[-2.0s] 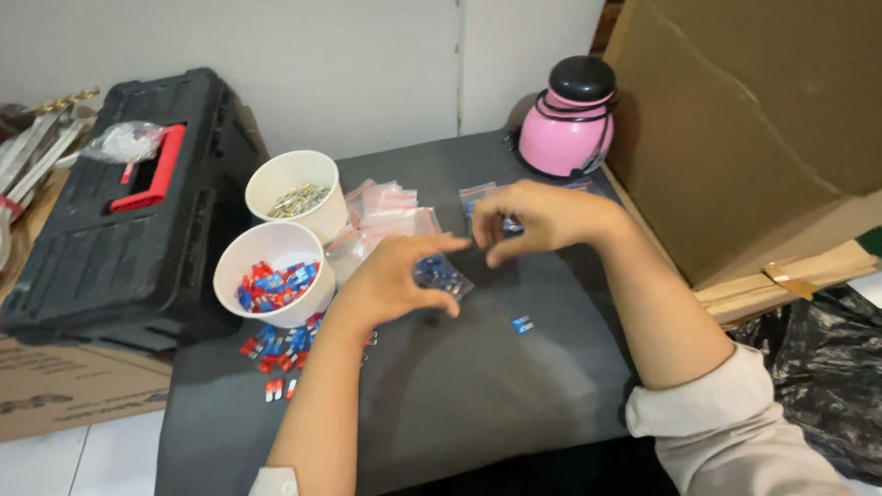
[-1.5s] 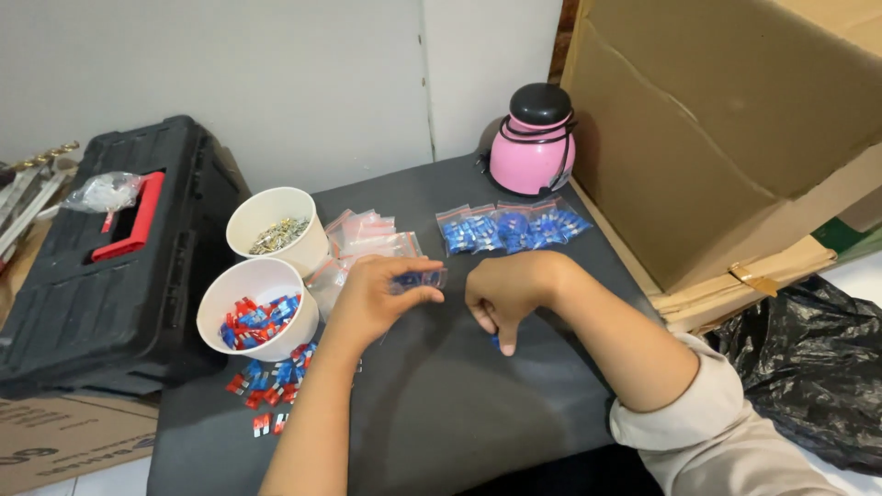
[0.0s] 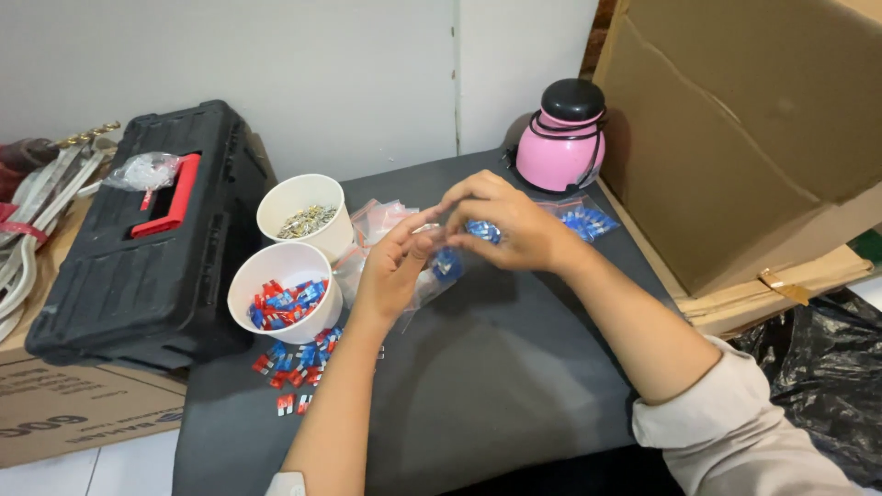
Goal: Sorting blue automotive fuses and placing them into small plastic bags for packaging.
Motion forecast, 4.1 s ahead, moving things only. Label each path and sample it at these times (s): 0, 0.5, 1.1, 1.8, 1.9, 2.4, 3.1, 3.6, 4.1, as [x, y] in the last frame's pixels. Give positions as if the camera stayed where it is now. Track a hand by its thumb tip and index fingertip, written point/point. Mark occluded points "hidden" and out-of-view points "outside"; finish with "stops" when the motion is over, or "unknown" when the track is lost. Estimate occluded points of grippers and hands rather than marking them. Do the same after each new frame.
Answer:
small clear zip bag of blue fuses: [442, 260] [437, 235] [432, 227] [433, 229] [433, 229] [429, 231] [445, 234] [441, 239] [441, 244]
left hand: [429, 233]/[438, 208] [455, 256]/[436, 226] [448, 242]/[439, 233] [441, 241]/[440, 227] [445, 244]/[438, 230] [443, 244]/[435, 233] [442, 242]/[443, 233] [432, 229]/[427, 223] [434, 232]/[427, 219]
right hand: [445, 242]/[452, 236] [447, 227]/[451, 174] [442, 231]/[439, 180] [443, 232]/[440, 180] [442, 230]/[439, 185] [443, 227]/[436, 187] [447, 212]/[445, 199] [441, 220]/[439, 207] [444, 226]/[438, 203]

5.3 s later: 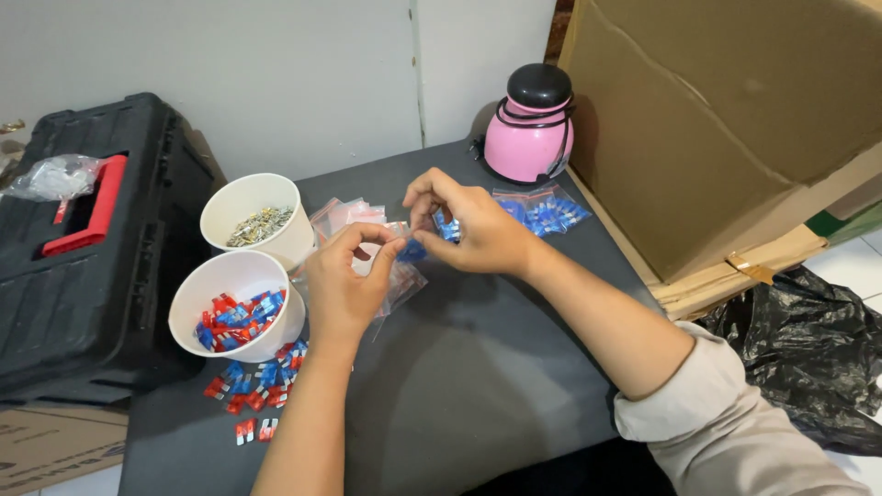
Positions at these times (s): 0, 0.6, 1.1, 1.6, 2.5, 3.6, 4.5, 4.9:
small clear zip bag of blue fuses: [408, 245] [403, 250] [394, 245] [405, 238] [398, 204] [477, 211] [460, 214] [463, 210]
left hand: [402, 237]/[392, 242] [402, 229]/[396, 237] [412, 233]/[398, 215] [411, 227]/[399, 217] [407, 228]/[379, 194] [468, 230]/[464, 202] [471, 236]/[467, 204] [469, 232]/[454, 195]
right hand: [416, 240]/[409, 209] [409, 236]/[416, 206] [409, 225]/[414, 202] [405, 221]/[409, 178] [427, 213]/[422, 140] [491, 203]/[491, 195] [469, 199]/[472, 177] [473, 187]/[471, 165]

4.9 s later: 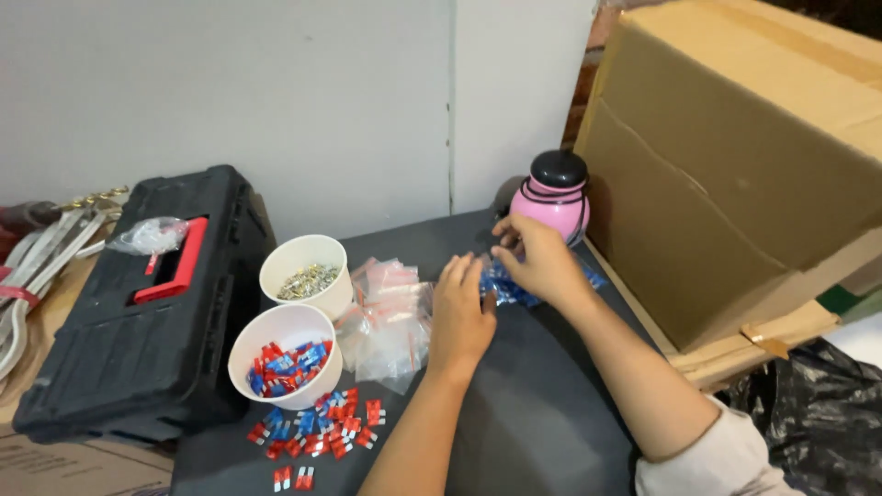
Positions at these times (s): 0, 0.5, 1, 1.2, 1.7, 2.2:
left hand: [492, 294]/[480, 261] [494, 297]/[487, 273] [489, 296]/[484, 269] [490, 296]/[485, 269] [455, 277]/[383, 238] [442, 265]/[386, 244]
right hand: [496, 253]/[495, 234] [483, 264]/[480, 254] [482, 259]/[475, 247] [482, 261]/[475, 250] [490, 240]/[469, 217] [472, 287]/[450, 314]

